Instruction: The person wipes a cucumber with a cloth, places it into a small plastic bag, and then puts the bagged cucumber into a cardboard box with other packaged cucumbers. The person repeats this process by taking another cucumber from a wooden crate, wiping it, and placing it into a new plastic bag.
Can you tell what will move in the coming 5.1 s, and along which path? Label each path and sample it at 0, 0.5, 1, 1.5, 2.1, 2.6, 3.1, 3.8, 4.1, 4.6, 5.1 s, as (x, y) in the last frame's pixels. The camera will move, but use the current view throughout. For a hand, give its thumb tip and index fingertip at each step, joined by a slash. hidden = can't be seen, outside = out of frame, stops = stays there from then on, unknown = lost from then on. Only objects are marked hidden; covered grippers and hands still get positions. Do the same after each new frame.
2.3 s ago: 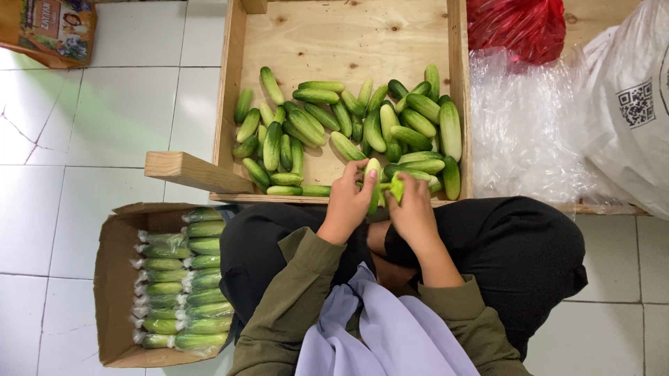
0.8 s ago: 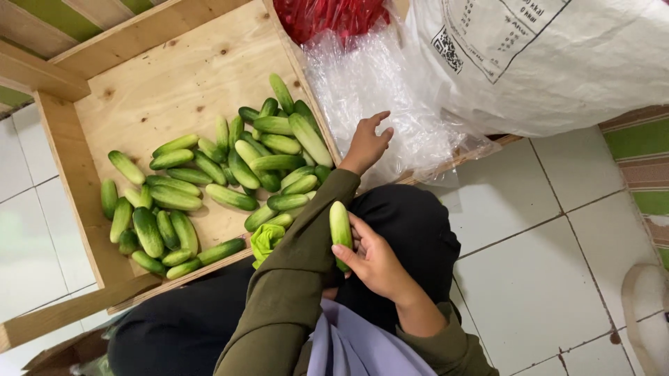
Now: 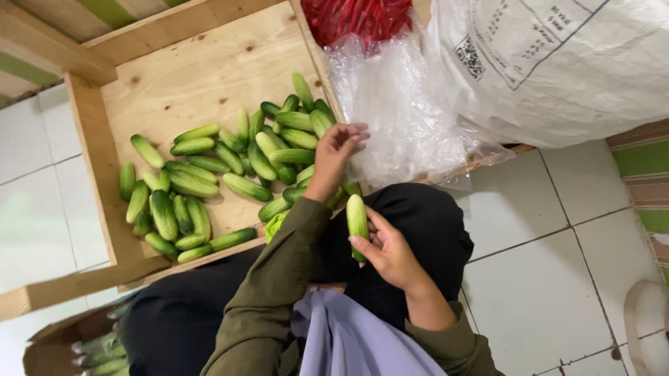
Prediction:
pale-tipped green cucumber: (358, 226) (341, 233) (261, 253) (217, 297) (202, 280) (161, 308) (174, 316) (172, 280) (167, 275) (154, 285) (190, 282)
small clear plastic bag: (374, 136) (270, 207) (223, 275) (218, 258) (191, 296) (168, 324) (185, 320) (142, 242) (150, 228) (156, 220) (207, 220)
left hand: (360, 136)/(358, 131) (247, 223)/(240, 219) (219, 272)/(217, 262) (207, 275)/(196, 274) (224, 290)/(208, 257) (206, 310)/(193, 290) (207, 313)/(204, 293) (194, 275)/(193, 265) (174, 266)/(181, 260) (164, 271)/(172, 270) (213, 278)/(206, 280)
right hand: (354, 239)/(358, 204) (315, 244)/(328, 228) (229, 263)/(243, 249) (222, 320)/(232, 279) (168, 317)/(164, 289) (146, 351)/(130, 293) (163, 303)/(167, 304) (185, 294)/(196, 232) (231, 270)/(229, 260) (252, 254)/(253, 248) (224, 268)/(221, 243)

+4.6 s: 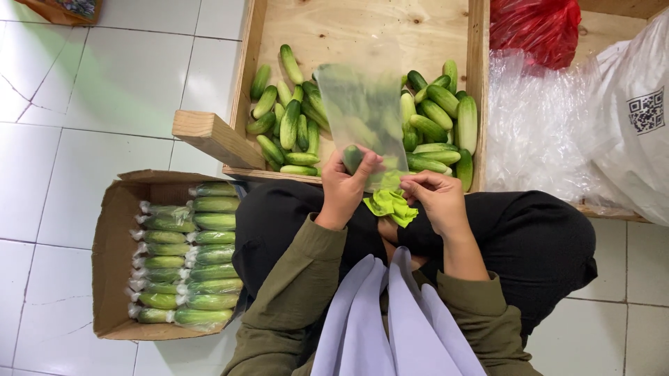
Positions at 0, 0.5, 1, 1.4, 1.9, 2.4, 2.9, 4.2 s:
pale-tipped green cucumber: (354, 161) (380, 173) (388, 178) (360, 168) (364, 172) (358, 169) (367, 169) (376, 180)
small clear plastic bag: (362, 113) (421, 130) (431, 146) (368, 116) (356, 123) (350, 112) (356, 114) (361, 123)
left hand: (375, 152)/(374, 156) (406, 177)/(396, 177) (409, 187)/(399, 189) (382, 160)/(378, 143) (370, 153)/(383, 152) (358, 143)/(365, 154) (352, 145)/(364, 145) (378, 156)/(391, 150)
right hand: (401, 183)/(403, 178) (397, 178)/(401, 158) (527, 100)/(515, 92) (377, 196)/(380, 170) (378, 181)/(385, 168) (373, 186)/(373, 177) (359, 196)/(378, 173) (391, 189)/(390, 172)

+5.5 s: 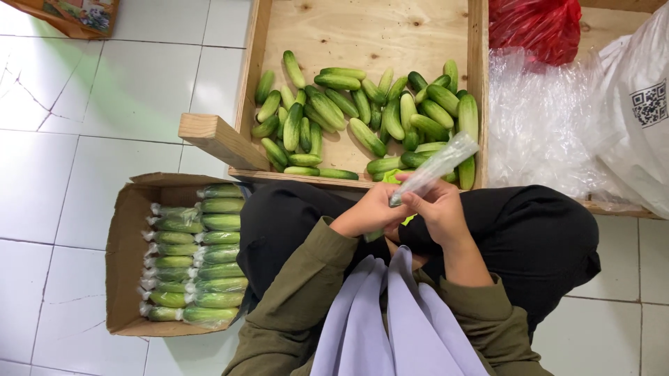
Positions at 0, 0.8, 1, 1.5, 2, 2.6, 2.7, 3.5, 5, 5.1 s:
pale-tipped green cucumber: (383, 214) (387, 233) (391, 222) (399, 234) (415, 177) (415, 184) (410, 182) (407, 216) stops
small clear plastic bag: (426, 175) (442, 208) (440, 205) (427, 199) (409, 171) (408, 178) (404, 178) (405, 207) stops
left hand: (416, 207)/(403, 214) (436, 232)/(429, 234) (420, 222)/(420, 212) (419, 212)/(415, 201) (400, 147)/(393, 156) (394, 167)/(391, 168) (392, 170)/(388, 171) (403, 190)/(401, 186) (405, 205)/(400, 199) (403, 204)/(399, 198)
right hand: (404, 193)/(404, 176) (476, 177)/(474, 174) (475, 194)/(475, 190) (466, 182)/(479, 176) (382, 180)/(381, 175) (399, 189)/(396, 187) (398, 190)/(394, 188) (408, 192)/(409, 194) (410, 200)/(405, 186) (407, 201)/(403, 182)

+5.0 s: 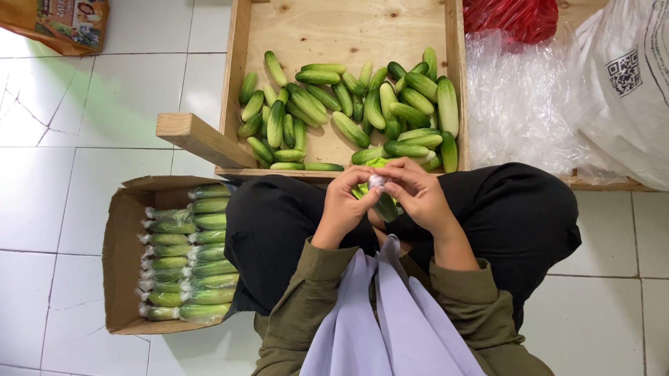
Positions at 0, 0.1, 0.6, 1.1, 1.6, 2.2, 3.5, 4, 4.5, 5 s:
pale-tipped green cucumber: (384, 203) (384, 202) (374, 203) (367, 213) (358, 222) (299, 217) (178, 213) (172, 212) (177, 211) (177, 211)
small clear plastic bag: (380, 194) (381, 195) (373, 195) (368, 204) (362, 211) (296, 208) (172, 212) (167, 211) (173, 211) (173, 211)
left hand: (382, 188)/(377, 183) (380, 188)/(376, 182) (371, 186)/(370, 181) (369, 179)/(368, 171) (370, 184)/(370, 168) (276, 178)/(282, 180) (187, 225)/(180, 223) (183, 229)/(175, 225) (195, 226)/(180, 222) (205, 196)/(204, 187)
right hand: (384, 182)/(378, 169) (381, 184)/(375, 165) (375, 182)/(376, 184) (382, 174)/(379, 174) (376, 170)/(376, 176) (296, 196)/(294, 165) (177, 218)/(174, 207) (176, 214)/(181, 207) (165, 237)/(159, 213) (242, 185)/(236, 171)

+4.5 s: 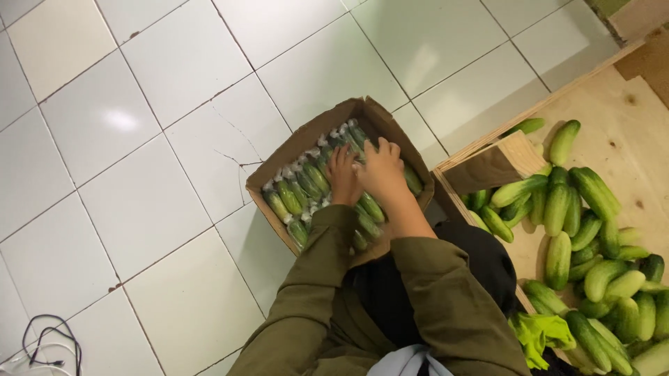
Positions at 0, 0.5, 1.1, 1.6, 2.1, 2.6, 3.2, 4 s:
slender light green cucumber: (603, 188) (603, 188) (603, 188) (603, 188) (603, 188) (603, 188) (603, 188) outside
striped green cucumber: (593, 194) (593, 194) (593, 194) (593, 194) (593, 194) (593, 194) (593, 194) (663, 172)
large striped cucumber: (556, 204) (556, 204) (556, 204) (556, 209) (557, 192) (559, 192) (553, 239) (540, 276)
dark green cucumber: (518, 191) (518, 191) (518, 191) (542, 192) (526, 185) (512, 181) (504, 188) (543, 220)
left hand: (364, 171)/(359, 156) (438, 196)/(446, 190) (563, 310)/(559, 295) (562, 201)/(550, 191) (552, 194)/(528, 181) (529, 187)/(510, 169) (509, 184)/(505, 167) (569, 243)/(554, 239)
right hand: (356, 169)/(369, 144) (494, 241)/(504, 226) (538, 304)/(543, 297) (542, 231)/(564, 221) (526, 210)/(564, 192) (535, 222)/(566, 195) (533, 251)/(573, 228) (606, 197)/(614, 191)

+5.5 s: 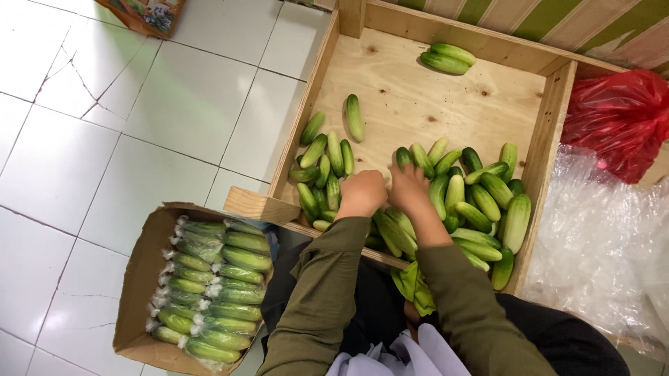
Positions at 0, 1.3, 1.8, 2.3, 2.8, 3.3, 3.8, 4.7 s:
pale cucumber with dark tip: (354, 118) (361, 186) hidden hidden hidden hidden hidden hidden
short green cucumber: (311, 128) (311, 128) (311, 128) (318, 129) (317, 128) (447, 190) hidden hidden
small pale cucumber: (334, 154) (334, 154) (334, 154) (334, 154) (334, 154) (334, 154) (334, 154) (383, 153)
small dark-tipped cucumber: (347, 158) (347, 158) (347, 158) (347, 158) (347, 158) (347, 158) (347, 158) (396, 159)
left hand: (378, 192)/(377, 196) (382, 192)/(380, 196) (376, 166)/(368, 166) (330, 130)/(322, 116) (331, 120)/(326, 117) (446, 211)/(454, 201) (392, 172)/(386, 166) (406, 171)/(385, 152)
right hand: (382, 192)/(389, 167) (382, 241)/(386, 220) (364, 254)/(370, 252) (365, 253)/(371, 250) (367, 250)/(372, 249) (370, 257)/(380, 263) (368, 252)/(374, 252) (368, 253)/(375, 253)

